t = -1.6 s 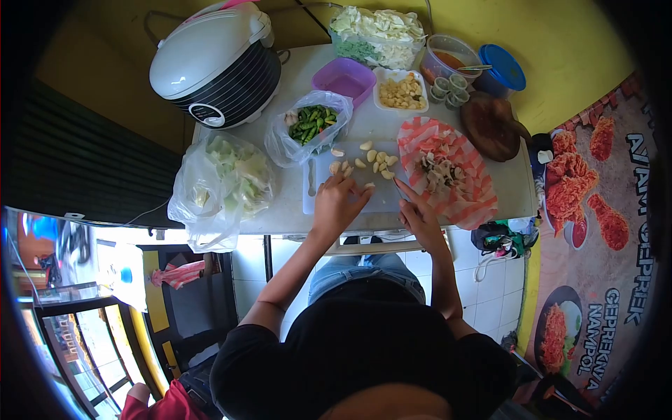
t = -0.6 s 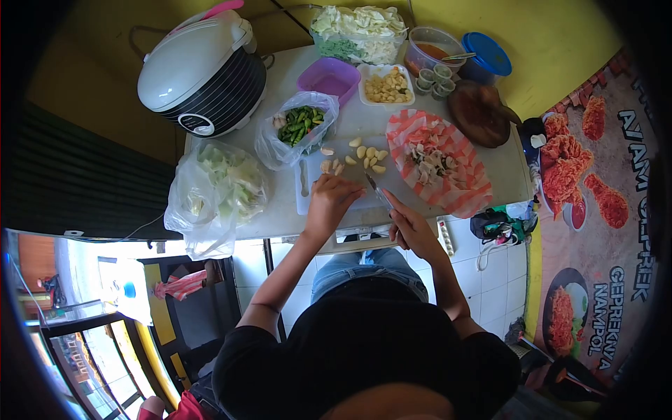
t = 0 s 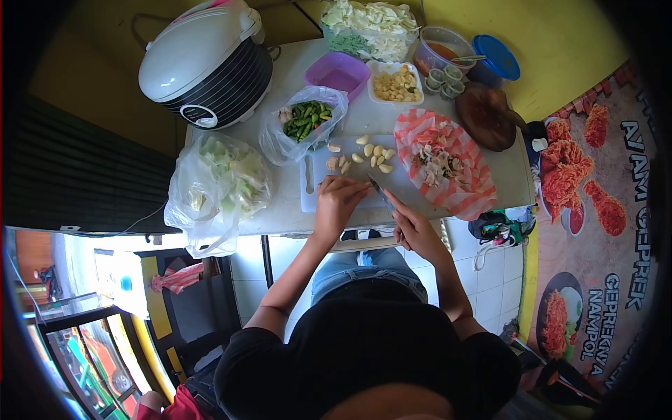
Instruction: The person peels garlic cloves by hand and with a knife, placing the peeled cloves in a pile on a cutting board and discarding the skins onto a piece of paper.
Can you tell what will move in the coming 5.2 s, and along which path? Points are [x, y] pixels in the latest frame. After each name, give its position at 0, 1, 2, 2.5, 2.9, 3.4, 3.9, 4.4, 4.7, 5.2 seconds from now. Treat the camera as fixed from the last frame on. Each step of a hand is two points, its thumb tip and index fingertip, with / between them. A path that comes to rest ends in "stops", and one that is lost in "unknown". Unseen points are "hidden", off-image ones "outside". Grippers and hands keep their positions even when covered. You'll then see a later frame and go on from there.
black-handled kitchen knife: [386, 199] [383, 193] [380, 198] [391, 201] [393, 215] [438, 175] [441, 171] [471, 176] [420, 183] [386, 195]
garlic clove: [369, 189] [363, 188] [368, 188] [356, 185] [344, 178] [367, 173] [381, 159] [358, 143] [347, 140] [326, 149]
left hand: [364, 194]/[365, 185] [362, 194]/[365, 190] [365, 194]/[366, 188] [356, 187]/[351, 180] [346, 182]/[339, 175] [369, 176]/[364, 169] [382, 159]/[390, 157] [357, 142]/[362, 141] [345, 142]/[351, 138] [325, 151]/[332, 147]
right hand: [396, 215]/[388, 193] [397, 211]/[386, 189] [389, 220]/[385, 195] [399, 223]/[395, 199] [403, 230]/[396, 209] [445, 185]/[441, 168] [445, 179]/[445, 159] [467, 184]/[463, 185] [407, 203]/[418, 184] [383, 205]/[394, 194]

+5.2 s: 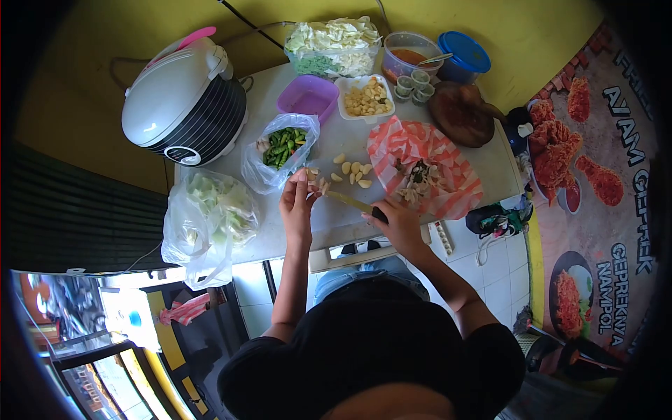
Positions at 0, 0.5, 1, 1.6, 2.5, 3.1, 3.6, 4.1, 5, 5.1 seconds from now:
black-handled kitchen knife: [368, 209] [419, 160] [411, 189] [387, 189] [386, 205] [395, 190] [436, 160] [403, 185] [412, 170] [417, 169]
garlic clove: [302, 174] [331, 172] [345, 172] [356, 174] [369, 187] [376, 185] [376, 183] [377, 170] [364, 183] [355, 179]
left hand: [301, 177]/[308, 171] [331, 174]/[337, 168] [345, 172]/[353, 169] [356, 174]/[368, 171] [368, 191]/[371, 178] [374, 189]/[377, 171] [372, 188]/[379, 174] [376, 176]/[381, 162] [360, 188]/[366, 171] [353, 183]/[357, 168]
right hand: [366, 219]/[375, 208] [412, 171]/[418, 166] [408, 194]/[417, 183] [387, 195]/[387, 171] [393, 196]/[377, 184] [406, 190]/[392, 191] [443, 165]/[431, 162] [403, 194]/[403, 168] [413, 173]/[406, 160] [415, 170]/[409, 157]

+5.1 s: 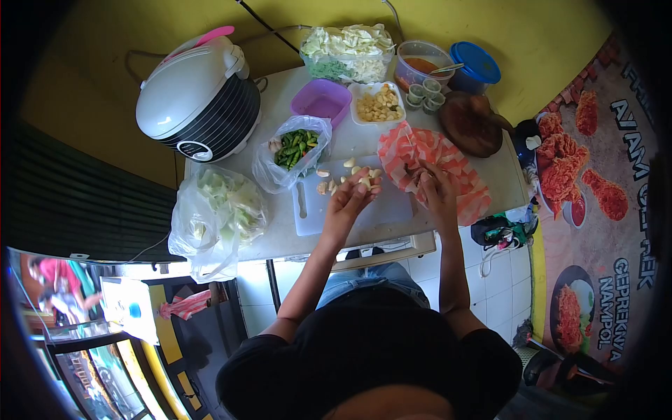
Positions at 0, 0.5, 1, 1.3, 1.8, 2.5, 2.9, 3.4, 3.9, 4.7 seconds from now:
black-handled kitchen knife: [425, 175] [375, 198] [397, 187] [440, 162] [418, 178] [372, 201] [374, 200] [376, 193] [382, 197] [384, 202]
garlic clove: [364, 183] [322, 177] [324, 175] [352, 170] hidden hidden hidden hidden hidden hidden
garlic clove: [336, 191] [336, 191] [336, 191] [334, 191] [332, 190] [354, 202] [355, 205] [358, 207] [348, 205] [363, 204]
left hand: [362, 186]/[367, 172] [317, 183]/[320, 170] [326, 183]/[322, 168] [349, 179]/[350, 165] [330, 199]/[327, 190] [348, 212]/[345, 204] [355, 215]/[351, 210] [358, 212]/[360, 200] [346, 204]/[352, 200] [355, 198]/[365, 198]
right hand: [423, 176]/[418, 164] [374, 206]/[382, 193] [389, 189]/[394, 185] [432, 164]/[438, 158] [411, 177]/[408, 165] [359, 208]/[359, 198] [362, 205]/[365, 201] [363, 203]/[366, 205] [368, 206]/[369, 208] [374, 208]/[370, 192]

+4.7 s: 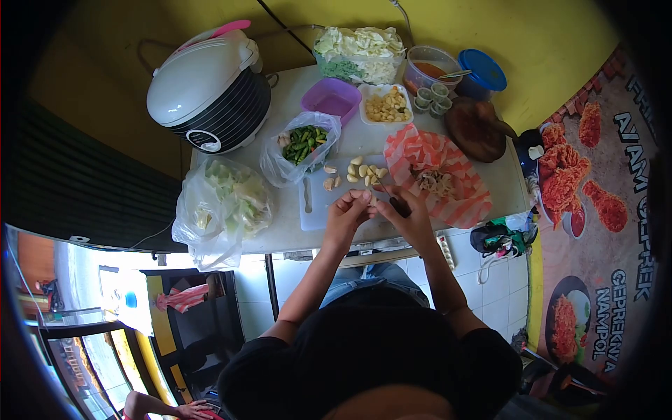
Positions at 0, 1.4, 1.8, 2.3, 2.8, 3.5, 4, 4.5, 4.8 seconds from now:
black-handled kitchen knife: [391, 198] [376, 203] [367, 186] [353, 177] [371, 181] [447, 181] [400, 197] [388, 202] [392, 211]
garlic clove: [370, 201] [360, 199] [356, 183] [340, 172] [355, 178] [375, 187] [392, 196] [382, 206] [383, 202]
left hand: [362, 194]/[372, 195] [358, 200]/[363, 194] [355, 188]/[355, 180] [339, 179]/[341, 166] [350, 181]/[357, 172] [371, 191]/[373, 179] [386, 198]/[387, 183] [379, 209]/[381, 196] [378, 211]/[382, 197]
right hand: [381, 204]/[377, 188] [381, 210]/[374, 192] [376, 197]/[370, 181] [359, 180]/[349, 170] [383, 184]/[364, 183] [445, 178]/[441, 171] [405, 206]/[399, 187] [395, 213]/[388, 193] [396, 212]/[385, 196]

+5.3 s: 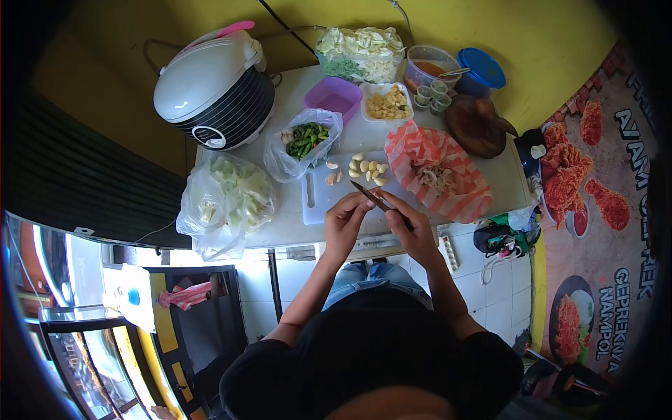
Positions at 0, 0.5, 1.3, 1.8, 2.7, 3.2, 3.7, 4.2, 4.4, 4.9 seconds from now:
black-handled kitchen knife: [381, 205] [378, 206] [393, 195] [430, 163] [377, 190] [371, 205] [369, 210] [371, 211] [370, 211] [390, 218]
garlic clove: [370, 202] [365, 198] [363, 180] [364, 175] [360, 185] [351, 194] [351, 196] [352, 196] [352, 197] [337, 195]
left hand: [369, 203]/[374, 196] [366, 202]/[371, 193] [359, 184]/[363, 174] [361, 180]/[366, 168] [363, 192]/[365, 182] [348, 203]/[347, 192] [350, 203]/[348, 193] [351, 203]/[350, 193] [350, 204]/[350, 193] [337, 196]/[336, 191]
right hand: [390, 215]/[382, 193] [386, 213]/[376, 191] [401, 191]/[387, 178] [434, 168]/[432, 163] [386, 200]/[378, 177] [378, 212]/[366, 197] [375, 219]/[366, 203] [376, 216]/[368, 205] [374, 218]/[367, 205] [400, 231]/[392, 217]

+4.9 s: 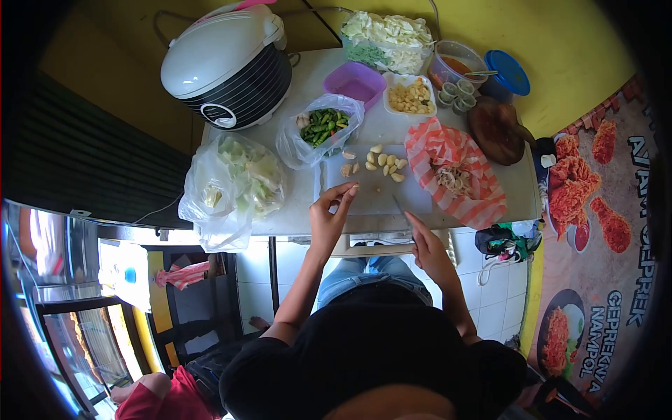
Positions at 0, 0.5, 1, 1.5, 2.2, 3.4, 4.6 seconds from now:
black-handled kitchen knife: [405, 217] [396, 216] [420, 218] [409, 223] [430, 220] [406, 190] [421, 167]
garlic clove: [354, 189] [356, 181] [368, 180] [366, 178] [372, 180] [396, 190] [412, 165]
left hand: [353, 190]/[353, 185] [354, 184]/[355, 178] [365, 182]/[367, 175] [363, 179]/[365, 173] [369, 185]/[371, 177] [388, 190]/[397, 185] [407, 165]/[410, 157]
right hand: [415, 233]/[407, 216] [402, 223]/[393, 206] [427, 219]/[418, 200] [416, 226]/[410, 208] [436, 223]/[431, 205] [417, 206]/[406, 182] [425, 180]/[419, 159]

